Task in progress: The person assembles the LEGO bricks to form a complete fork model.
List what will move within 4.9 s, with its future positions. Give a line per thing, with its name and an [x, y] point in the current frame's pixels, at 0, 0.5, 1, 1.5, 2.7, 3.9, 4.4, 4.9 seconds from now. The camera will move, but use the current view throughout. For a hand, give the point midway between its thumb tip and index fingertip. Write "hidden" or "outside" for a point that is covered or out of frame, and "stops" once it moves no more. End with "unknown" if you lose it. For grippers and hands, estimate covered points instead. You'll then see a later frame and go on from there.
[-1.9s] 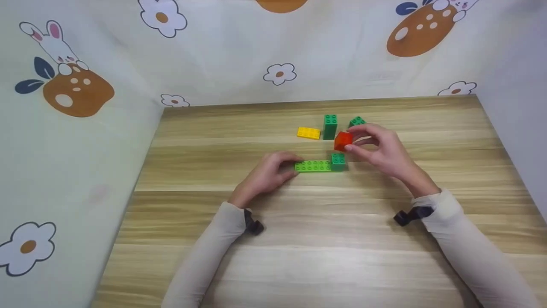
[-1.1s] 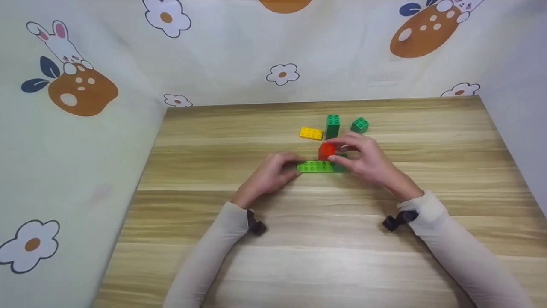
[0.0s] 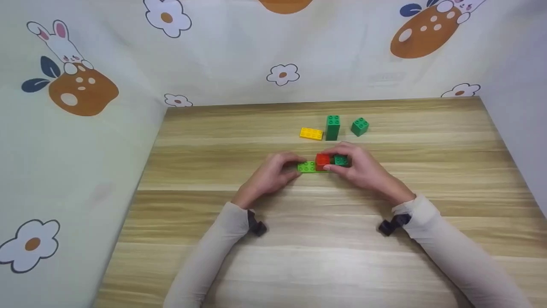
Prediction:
right hand: [319, 164] [318, 164] [318, 165] [319, 164] [319, 161] [354, 126] stops

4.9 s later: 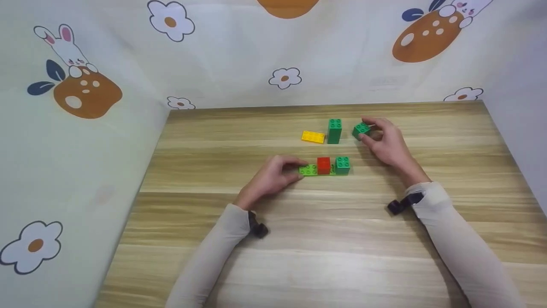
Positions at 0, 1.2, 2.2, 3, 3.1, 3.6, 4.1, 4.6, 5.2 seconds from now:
green square brick: [362, 131] [361, 128] [355, 117] [338, 127] [335, 129] [325, 140] [313, 152] [309, 159] [308, 163]
right hand: [357, 130] [358, 127] [352, 118] [335, 127] [332, 129] [322, 141] [311, 152] [306, 159] [305, 163]

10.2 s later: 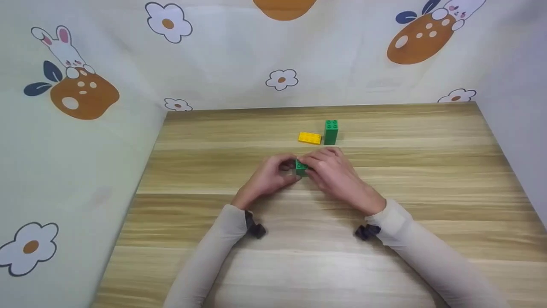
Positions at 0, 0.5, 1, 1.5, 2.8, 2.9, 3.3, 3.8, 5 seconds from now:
left hand: [297, 173] [298, 173] [298, 173] [298, 173] [293, 158] [293, 154] [298, 143] [299, 140] [300, 147]
right hand: [299, 167] [299, 168] [299, 167] [314, 165] [336, 173] stops

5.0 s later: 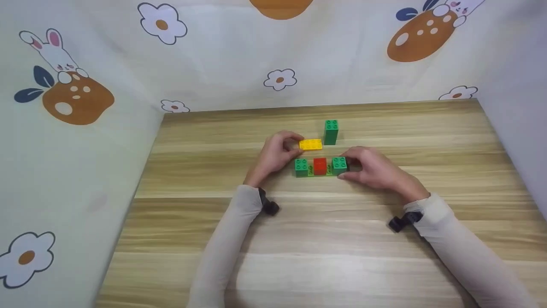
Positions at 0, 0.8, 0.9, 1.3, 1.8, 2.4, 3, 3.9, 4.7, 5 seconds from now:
short yellow plate: [310, 145] [315, 156] [315, 157] [315, 157] [322, 169] stops
left hand: [299, 148] [300, 160] [300, 161] [298, 162] [307, 170] [297, 165] [297, 167] stops

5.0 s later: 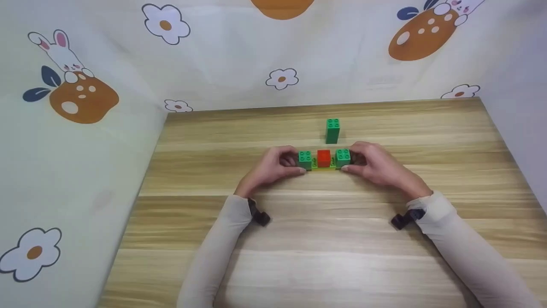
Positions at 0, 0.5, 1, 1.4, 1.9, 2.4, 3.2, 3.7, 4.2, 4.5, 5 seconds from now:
red square brick: [324, 158] [323, 158] [325, 157] [325, 157] [327, 156] [331, 148] [336, 136] [335, 134] stops
green square brick: [304, 159] [304, 160] [306, 158] [306, 160] [308, 158] [311, 149] [315, 136] [313, 134] stops
green square brick: [343, 157] [342, 157] [344, 156] [345, 157] [346, 154] [352, 146] [358, 136] [356, 133] [353, 133] stops
long lime green plate: [324, 167] [323, 166] [325, 165] [325, 166] [327, 164] [331, 157] [336, 146] [334, 144] stops
short yellow plate: [323, 169] [323, 169] [324, 169] [325, 169] [327, 167] [331, 161] [334, 148] stops
tall green brick: [332, 131] [332, 131] [332, 131] [332, 131] [331, 131] [320, 132] [328, 155] stops
left hand: [300, 168] [300, 153] [307, 135] [323, 128] [327, 128] [315, 131] [322, 153] [311, 146] [306, 145] stops
right hand: [340, 169] [338, 168] [340, 166] [340, 166] [342, 164] [350, 156] [354, 145] [351, 143] stops

